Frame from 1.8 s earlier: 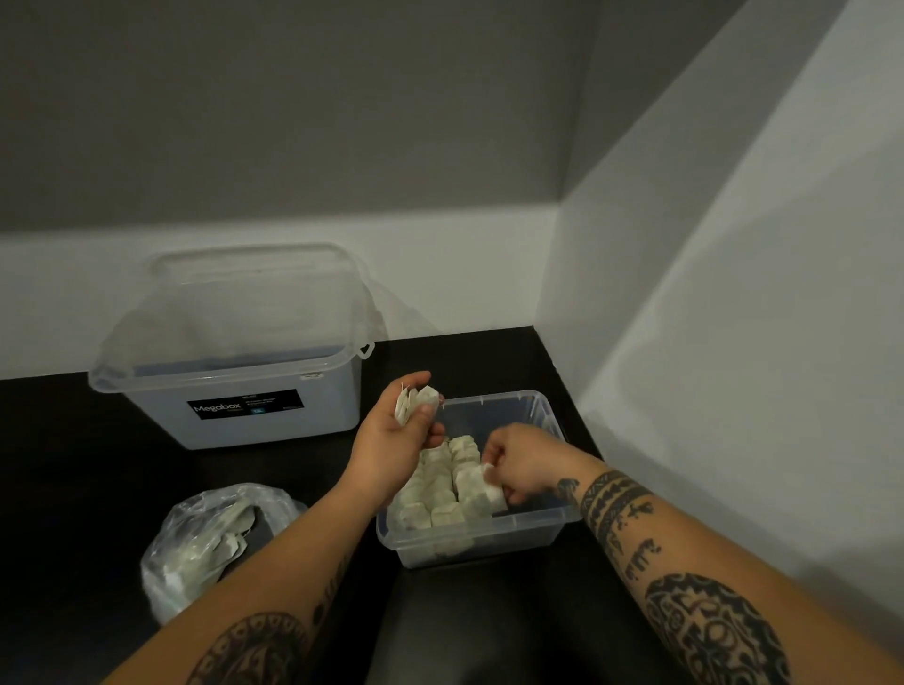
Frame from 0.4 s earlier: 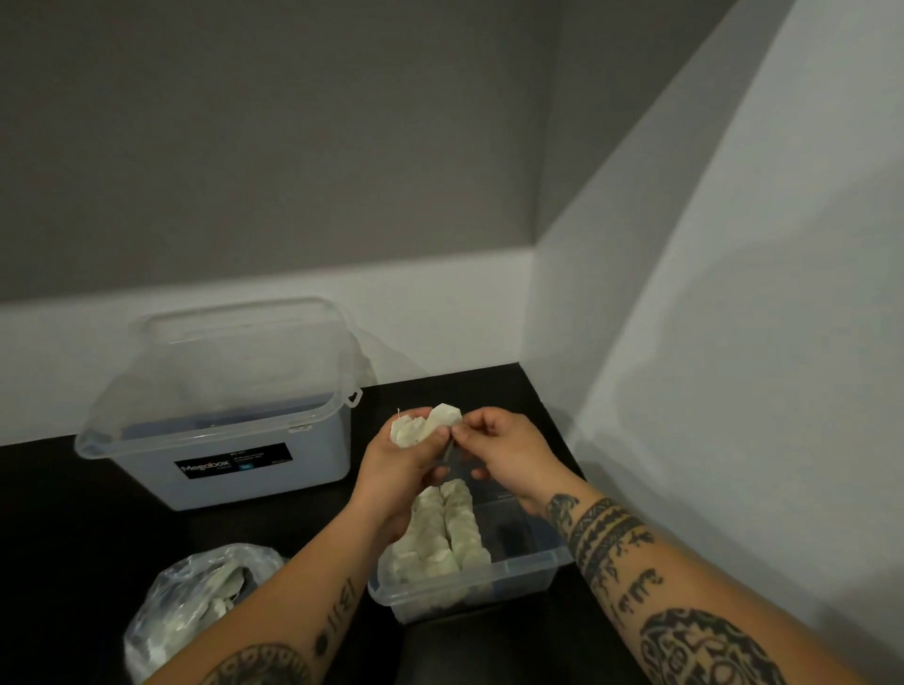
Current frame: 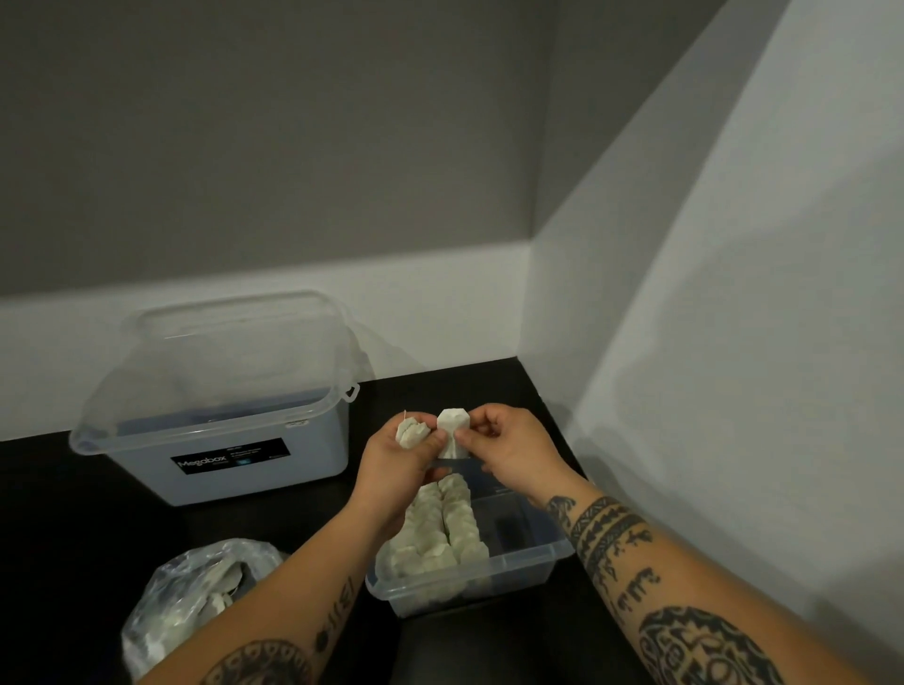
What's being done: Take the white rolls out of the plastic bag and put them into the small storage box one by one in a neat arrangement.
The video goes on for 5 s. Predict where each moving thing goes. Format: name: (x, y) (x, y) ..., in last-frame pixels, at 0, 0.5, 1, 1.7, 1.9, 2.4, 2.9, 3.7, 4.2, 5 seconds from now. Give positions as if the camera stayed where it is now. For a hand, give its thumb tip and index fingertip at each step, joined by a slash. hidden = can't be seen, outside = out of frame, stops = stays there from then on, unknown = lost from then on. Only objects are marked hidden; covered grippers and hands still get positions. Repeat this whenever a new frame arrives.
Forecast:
white tea bag roll: (453, 429) (477, 484) stops
white tea bag roll: hidden hidden hidden hidden (450, 432) (454, 443) (477, 486) (473, 491) (480, 496) (480, 496)
left hand: (442, 434)/(443, 425) (431, 442)/(431, 433) (430, 444)/(430, 435) (433, 432)/(440, 424) (450, 437)/(451, 431) (445, 437)/(446, 437) (427, 434)/(430, 436) (430, 436)/(417, 421) (415, 422)/(418, 409) (453, 424)/(457, 424)
right hand: (454, 429)/(455, 423) (493, 478)/(492, 469) (493, 479)/(496, 479) (484, 426)/(479, 417) (456, 433)/(453, 418) (462, 435)/(461, 418) (494, 476)/(491, 471) (489, 484)/(493, 479) (488, 445)/(488, 431) (473, 417)/(468, 418)

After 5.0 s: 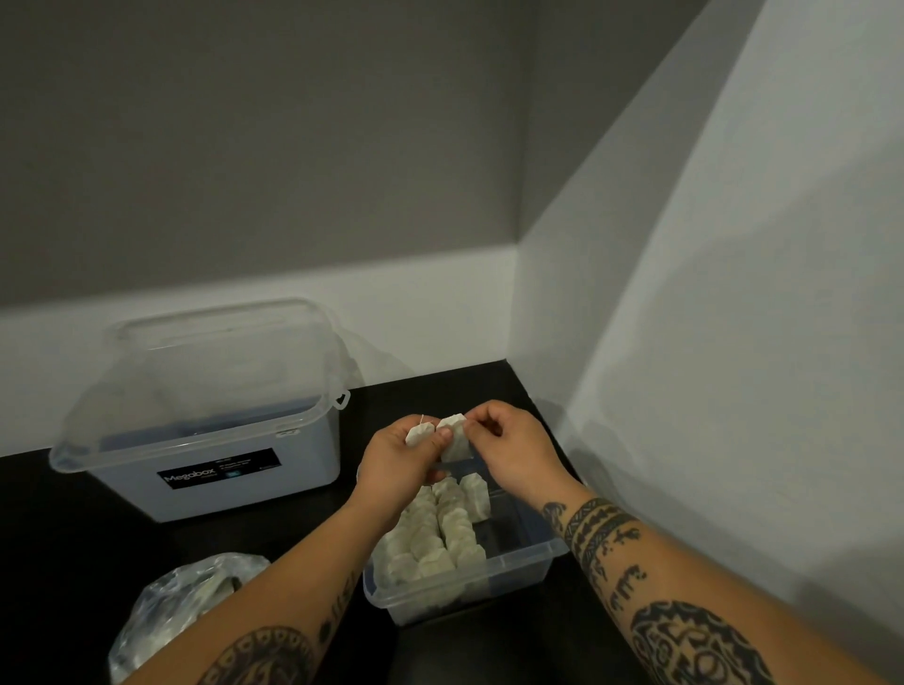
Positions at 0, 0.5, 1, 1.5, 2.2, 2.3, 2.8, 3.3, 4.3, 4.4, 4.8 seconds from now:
white tea bag roll: (455, 434) (452, 438) (473, 495) (472, 497) (479, 508) (479, 508) (479, 508) hidden hidden hidden hidden
small stack of white tea bag rolls: (420, 434) (414, 440) (390, 441) (393, 446) (395, 445) (401, 443) (444, 431) (477, 501) stops
left hand: (447, 428)/(450, 427) (443, 435)/(449, 433) (410, 433)/(416, 428) (414, 436)/(417, 431) (397, 441)/(402, 427) (404, 437)/(409, 428) (443, 435)/(445, 418) (410, 473)/(418, 436) (409, 467)/(415, 428) stops
right hand: (466, 420)/(461, 421) (456, 434)/(454, 428) (489, 488)/(491, 474) (489, 491)/(493, 484) (487, 476)/(491, 467) (485, 459)/(485, 450) (454, 435)/(453, 438) (493, 492)/(496, 484) (489, 525)/(498, 513) (485, 529)/(495, 514) (487, 528)/(494, 523)

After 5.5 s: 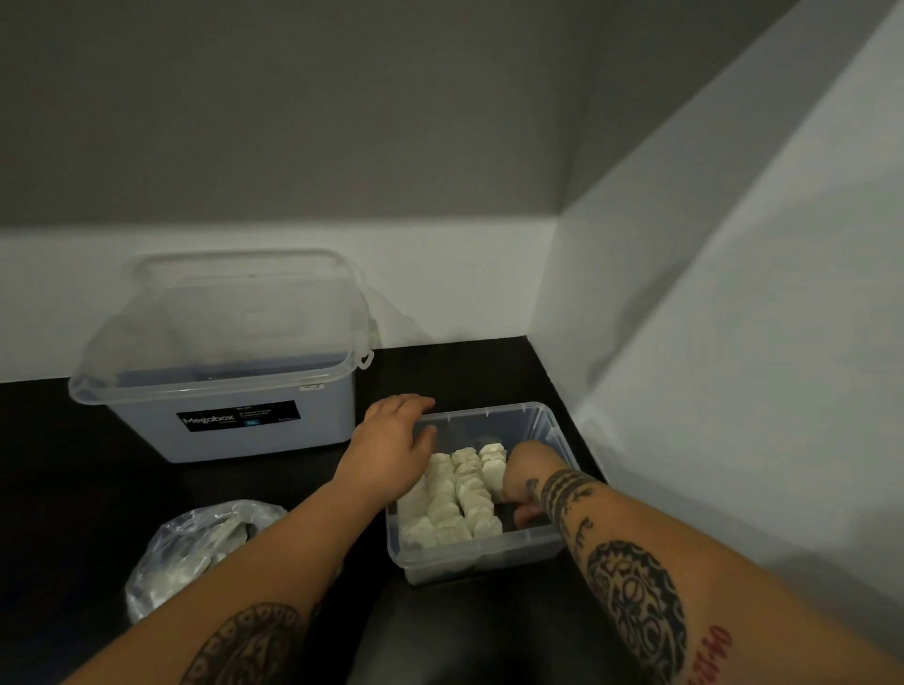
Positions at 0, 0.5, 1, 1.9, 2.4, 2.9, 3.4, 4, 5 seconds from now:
clear plastic bag: (195, 551) (195, 551) (179, 610) (207, 578) (204, 560) (201, 568) (211, 571) (200, 585) (148, 602)
handful of white tea bag rolls: hidden hidden hidden hidden (215, 541) (212, 565) (201, 601) (191, 560) (211, 489)
left hand: (430, 424)/(430, 390) (343, 425)/(355, 410) (199, 526)/(197, 495) (176, 529)/(179, 522) (170, 517)/(167, 505) (156, 520)/(169, 496) (165, 522)/(181, 497) (154, 529)/(170, 489) (178, 488)/(194, 462)
right hand: (508, 495)/(511, 481) (380, 424)/(386, 422) (221, 539)/(219, 531) (171, 582)/(212, 530) (210, 542)/(212, 515) (204, 581)/(211, 540) (196, 631)/(186, 596) (166, 580)/(187, 547) (159, 490)/(185, 476)

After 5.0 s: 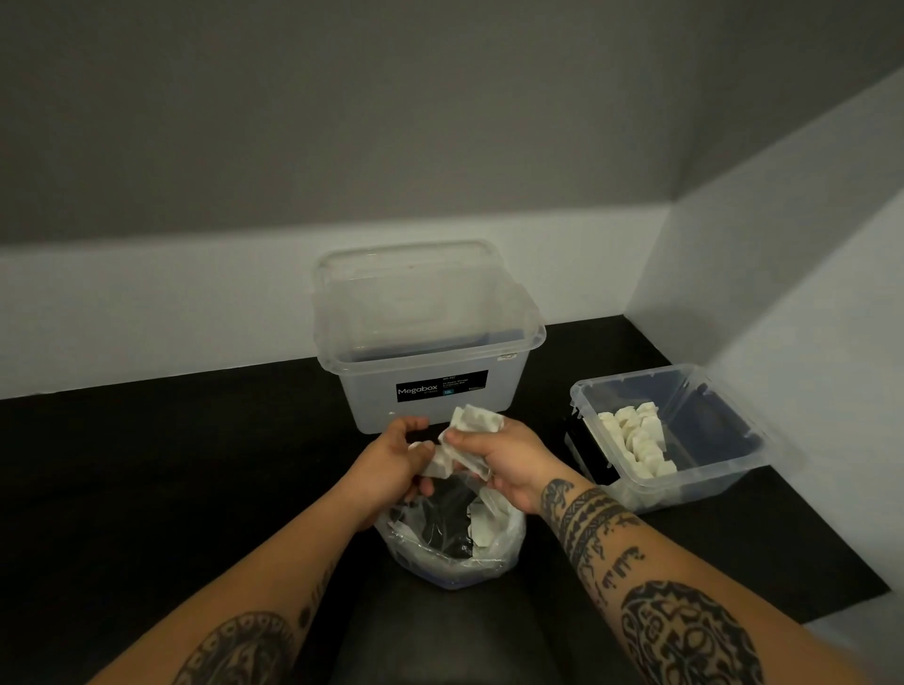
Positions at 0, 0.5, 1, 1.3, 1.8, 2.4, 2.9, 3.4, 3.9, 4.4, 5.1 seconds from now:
handful of white tea bag rolls: (466, 439) (461, 428) (463, 429) (455, 425) (439, 420) (433, 443) (451, 427) (433, 412) (441, 410) (441, 415) (449, 432)
left hand: (432, 441)/(429, 422) (425, 401)/(448, 402) (444, 415)/(450, 414) (417, 411)/(422, 407) (408, 402)/(409, 399) (387, 384)/(443, 415) (443, 396)/(457, 416) (433, 402)/(430, 400) (430, 389)/(438, 396) (409, 380)/(450, 394) (464, 408)/(463, 409)
right hand: (444, 437)/(447, 429) (442, 425)/(439, 417) (466, 410)/(454, 408) (470, 413)/(464, 412) (446, 421)/(442, 418) (431, 436)/(435, 432) (449, 412)/(449, 406) (488, 388)/(474, 400) (462, 394)/(454, 394) (470, 389)/(466, 400) (456, 429)/(457, 425)

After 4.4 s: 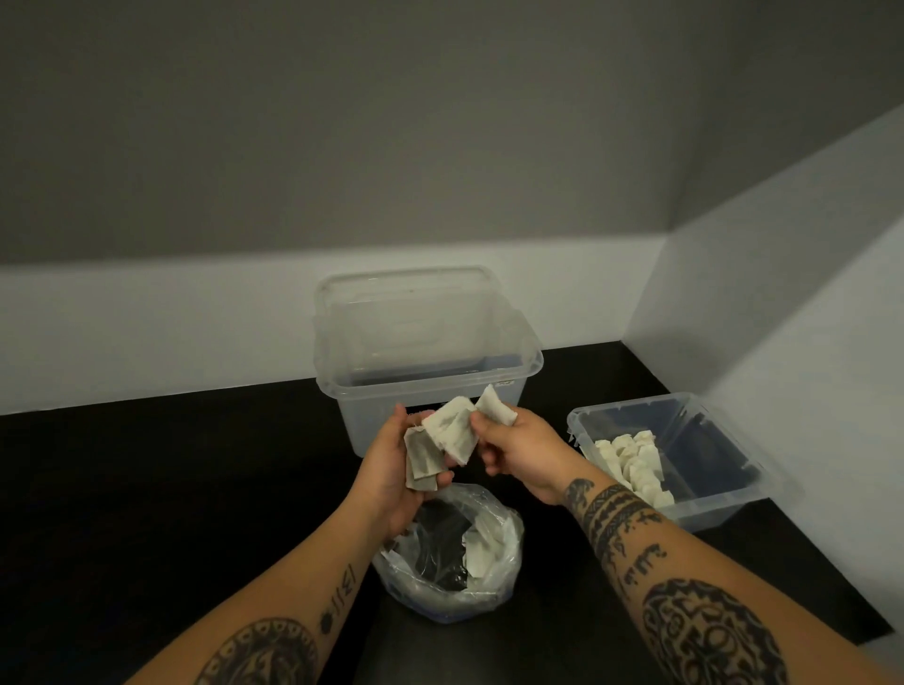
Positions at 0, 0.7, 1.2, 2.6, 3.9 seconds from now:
handful of white tea bag rolls: (438, 442) (445, 460) (425, 466) (414, 495) (617, 405)
white tea bag roll: hidden hidden (480, 554) (483, 525) (664, 361)
left hand: (408, 406)/(448, 421) (461, 437)/(461, 437) (406, 411)/(439, 427) (434, 479)/(432, 461) (645, 385)/(638, 382)
right hand: (467, 417)/(463, 428) (453, 457)/(454, 453) (464, 419)/(461, 426) (477, 504)/(473, 494) (645, 370)/(641, 373)

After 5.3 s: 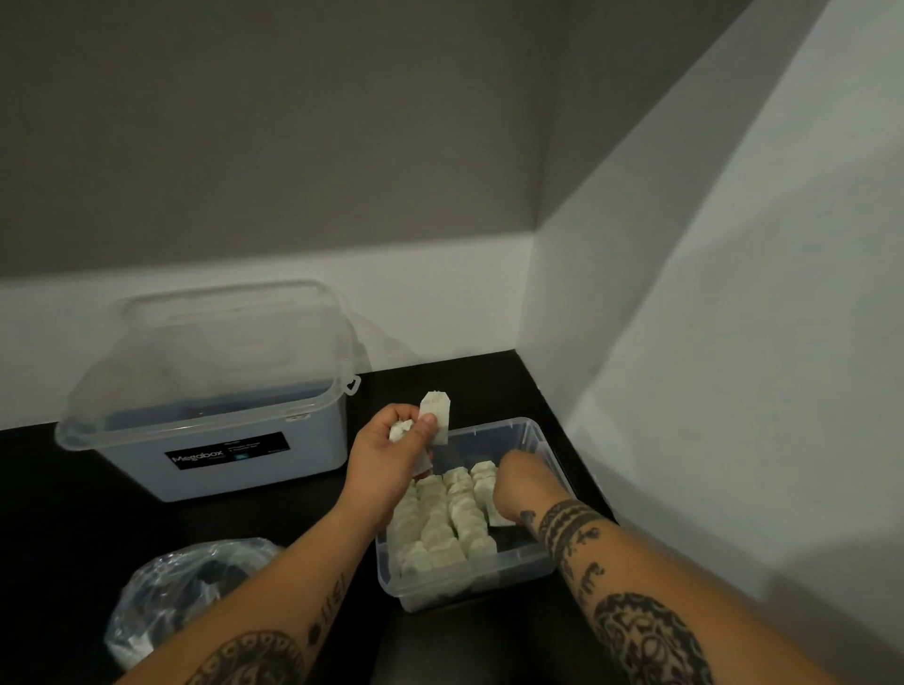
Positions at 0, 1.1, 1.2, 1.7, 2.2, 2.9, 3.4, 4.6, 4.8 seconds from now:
handful of white tea bag rolls: (407, 439) (425, 438) (432, 441) (404, 439) (408, 443) (410, 442) (447, 429) (428, 434) (428, 433)
white tea bag roll: (435, 415) (457, 412) (465, 415) (491, 494) (489, 504) (497, 517) (497, 517) hidden hidden
white tea bag roll: hidden hidden hidden hidden hidden hidden (480, 431) (499, 523) (500, 524)
left hand: (430, 415)/(430, 418) (451, 415)/(454, 417) (458, 417)/(461, 418) (421, 412)/(420, 406) (428, 420)/(425, 411) (416, 397)/(418, 407) (473, 438)/(465, 406) (455, 431)/(442, 407) (454, 431)/(442, 408)
right hand: (507, 481)/(506, 472) (468, 396)/(465, 390) (465, 411)/(462, 405) (502, 485)/(495, 472) (502, 498)/(505, 488) (505, 465)/(504, 466) (485, 416)/(485, 409) (500, 506)/(505, 491) (502, 505)/(503, 492)

